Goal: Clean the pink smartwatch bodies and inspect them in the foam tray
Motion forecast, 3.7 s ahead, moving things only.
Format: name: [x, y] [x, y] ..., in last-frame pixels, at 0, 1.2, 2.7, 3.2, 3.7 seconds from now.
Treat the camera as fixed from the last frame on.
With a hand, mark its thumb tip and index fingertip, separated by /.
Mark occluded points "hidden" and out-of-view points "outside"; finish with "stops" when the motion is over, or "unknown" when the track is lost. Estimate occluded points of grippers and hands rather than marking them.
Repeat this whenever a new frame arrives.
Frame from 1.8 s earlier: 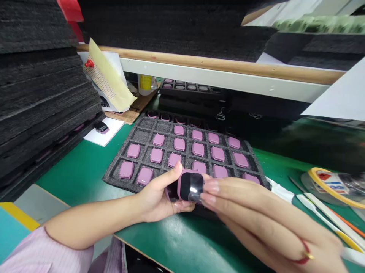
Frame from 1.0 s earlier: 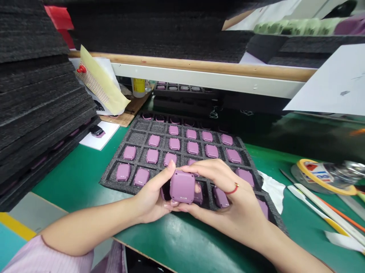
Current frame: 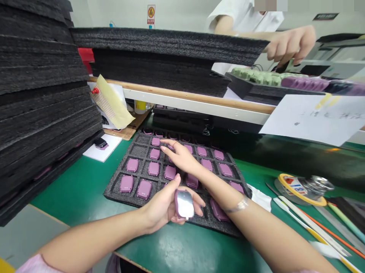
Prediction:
pink smartwatch body: [185, 203] [187, 190] [186, 196] [187, 191] [146, 144]
left hand: [185, 173]/[202, 205] [177, 165]/[200, 187] [185, 175]/[191, 196] [183, 168]/[192, 190] [195, 184]/[193, 206]
right hand: [161, 147]/[160, 141] [182, 208]/[185, 174] [180, 210]/[181, 179] [180, 207]/[185, 177] [143, 151]/[145, 139]

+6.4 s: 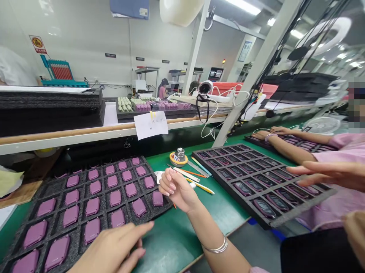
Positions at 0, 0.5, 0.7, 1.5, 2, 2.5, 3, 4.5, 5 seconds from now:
right hand: [168, 169]/[170, 181] [186, 159]/[189, 178] [190, 158]/[193, 177] [236, 218]/[214, 207] [231, 224]/[223, 202] [229, 226]/[212, 219] [158, 173]/[152, 175] [116, 162]/[116, 159] [100, 164]/[102, 160]

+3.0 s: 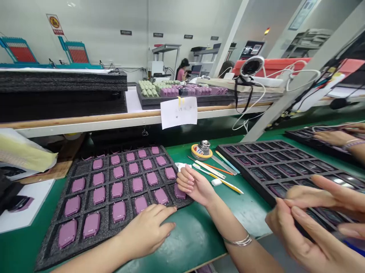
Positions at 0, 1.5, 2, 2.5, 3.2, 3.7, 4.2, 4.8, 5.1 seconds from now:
pink smartwatch body: hidden hidden hidden [142, 176] [146, 181] [148, 179] [146, 181] [140, 183] [146, 186]
pink smartwatch body: hidden hidden hidden [136, 177] [140, 182] [142, 180] [140, 182] [133, 185] [140, 189]
pink smartwatch body: hidden hidden hidden [129, 179] [132, 183] [134, 183] [132, 184] [126, 186] [132, 193]
left hand: [166, 229]/[174, 225] [160, 225]/[164, 200] [160, 226]/[163, 203] [126, 171]/[147, 173] [138, 182]/[147, 176] [145, 198]/[146, 177] [143, 200]/[145, 179] [148, 195]/[145, 182] [148, 200]/[147, 174]
right hand: [183, 165]/[175, 166] [134, 148]/[134, 145] [120, 149]/[120, 146] [130, 187]/[125, 160] [134, 195]/[124, 168] [135, 195]/[126, 167] [132, 200]/[131, 152] [132, 194]/[125, 161] [146, 177]/[138, 144]

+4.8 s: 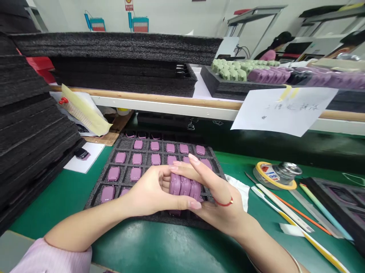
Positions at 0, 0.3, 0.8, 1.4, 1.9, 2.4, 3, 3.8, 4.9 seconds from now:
pink smartwatch body: [195, 190] [200, 195] [200, 197] [204, 189] [200, 190] [200, 190] [201, 189] [198, 192] [196, 198]
pink smartwatch body: [185, 187] [190, 194] [191, 196] [195, 186] [190, 187] [190, 186] [191, 184] [189, 187] [186, 197]
pink smartwatch body: [175, 184] [178, 194] [179, 199] [183, 183] [178, 184] [179, 181] [179, 181] [177, 184] [176, 198]
left hand: [204, 210]/[196, 186] [199, 213]/[204, 180] [196, 206]/[211, 192] [204, 212]/[204, 186] [201, 207]/[197, 178] [196, 197]/[197, 177] [200, 204]/[196, 170] [199, 198]/[195, 180] [198, 205]/[210, 189]
right hand: [178, 194]/[193, 159] [216, 191]/[211, 140] [183, 213]/[177, 151] [178, 201]/[211, 142] [174, 198]/[201, 143] [173, 196]/[205, 146] [174, 195]/[203, 144] [175, 195]/[203, 146] [203, 199]/[184, 145]

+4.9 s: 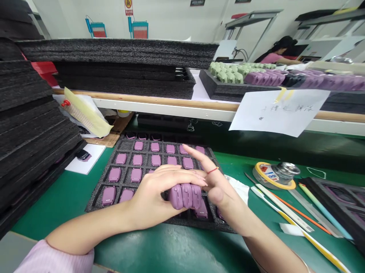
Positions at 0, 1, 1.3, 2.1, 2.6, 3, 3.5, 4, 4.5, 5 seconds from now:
pink smartwatch body: [196, 196] [185, 184] [183, 184] [180, 185] [180, 185] [181, 184] [184, 187] [197, 138] [196, 138] [193, 139]
pink smartwatch body: [186, 196] [170, 183] [169, 187] [165, 186] [165, 186] [166, 187] [166, 178] [161, 171] [172, 173] [171, 173]
pink smartwatch body: [176, 196] [162, 182] [162, 188] [159, 188] [159, 188] [161, 190] [158, 177] [156, 178] [161, 179] [159, 180]
clear protective film: hidden hidden [214, 162] [178, 155] [214, 164] [182, 185] hidden hidden hidden hidden
left hand: [198, 204]/[209, 188] [182, 165]/[193, 172] [180, 164]/[195, 176] [173, 160]/[193, 183] [173, 161]/[191, 175] [175, 163]/[188, 176] [177, 161]/[182, 177] [165, 153]/[170, 163] [167, 152]/[181, 164] [169, 151]/[177, 172]
right hand: [203, 197]/[184, 145] [183, 194]/[192, 193] [230, 173]/[241, 178] [178, 202]/[179, 165] [223, 181]/[233, 172] [203, 210]/[180, 203] [178, 203]/[184, 169] [192, 141]/[194, 135] [189, 137]/[186, 135] [173, 180]/[175, 182]

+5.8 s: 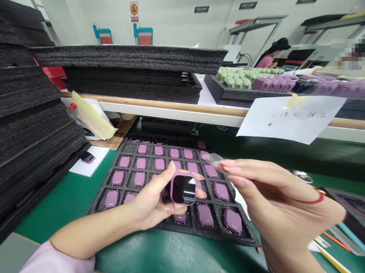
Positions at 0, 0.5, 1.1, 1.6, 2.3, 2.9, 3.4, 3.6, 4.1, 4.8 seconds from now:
pink smartwatch body: [183, 189] [183, 189] [182, 188] [182, 191] [187, 142] stops
pink smartwatch body: [167, 193] [166, 193] [168, 193] [167, 193] [179, 197] [179, 181] [184, 187] [184, 188] [183, 188] [180, 190]
clear protective film: [214, 159] [206, 174] [184, 188] hidden hidden hidden hidden hidden hidden hidden
clear protective film: hidden hidden hidden hidden hidden hidden [218, 140] [213, 158] [184, 188] hidden
left hand: [178, 161]/[198, 179] [180, 160]/[196, 179] [180, 162]/[195, 186] [181, 161]/[193, 189] [183, 162]/[193, 201] [178, 158]/[192, 173] [181, 159]/[198, 183] [181, 159]/[200, 184] [181, 158]/[196, 188] [180, 157]/[189, 181]
right hand: [223, 173]/[230, 169] [214, 192]/[212, 183] [183, 205]/[180, 191] [178, 206]/[182, 175] [185, 137]/[185, 134] [182, 188]/[186, 192] [229, 165]/[239, 157] [219, 172]/[224, 170] [206, 212]/[186, 203] [176, 207]/[179, 172]

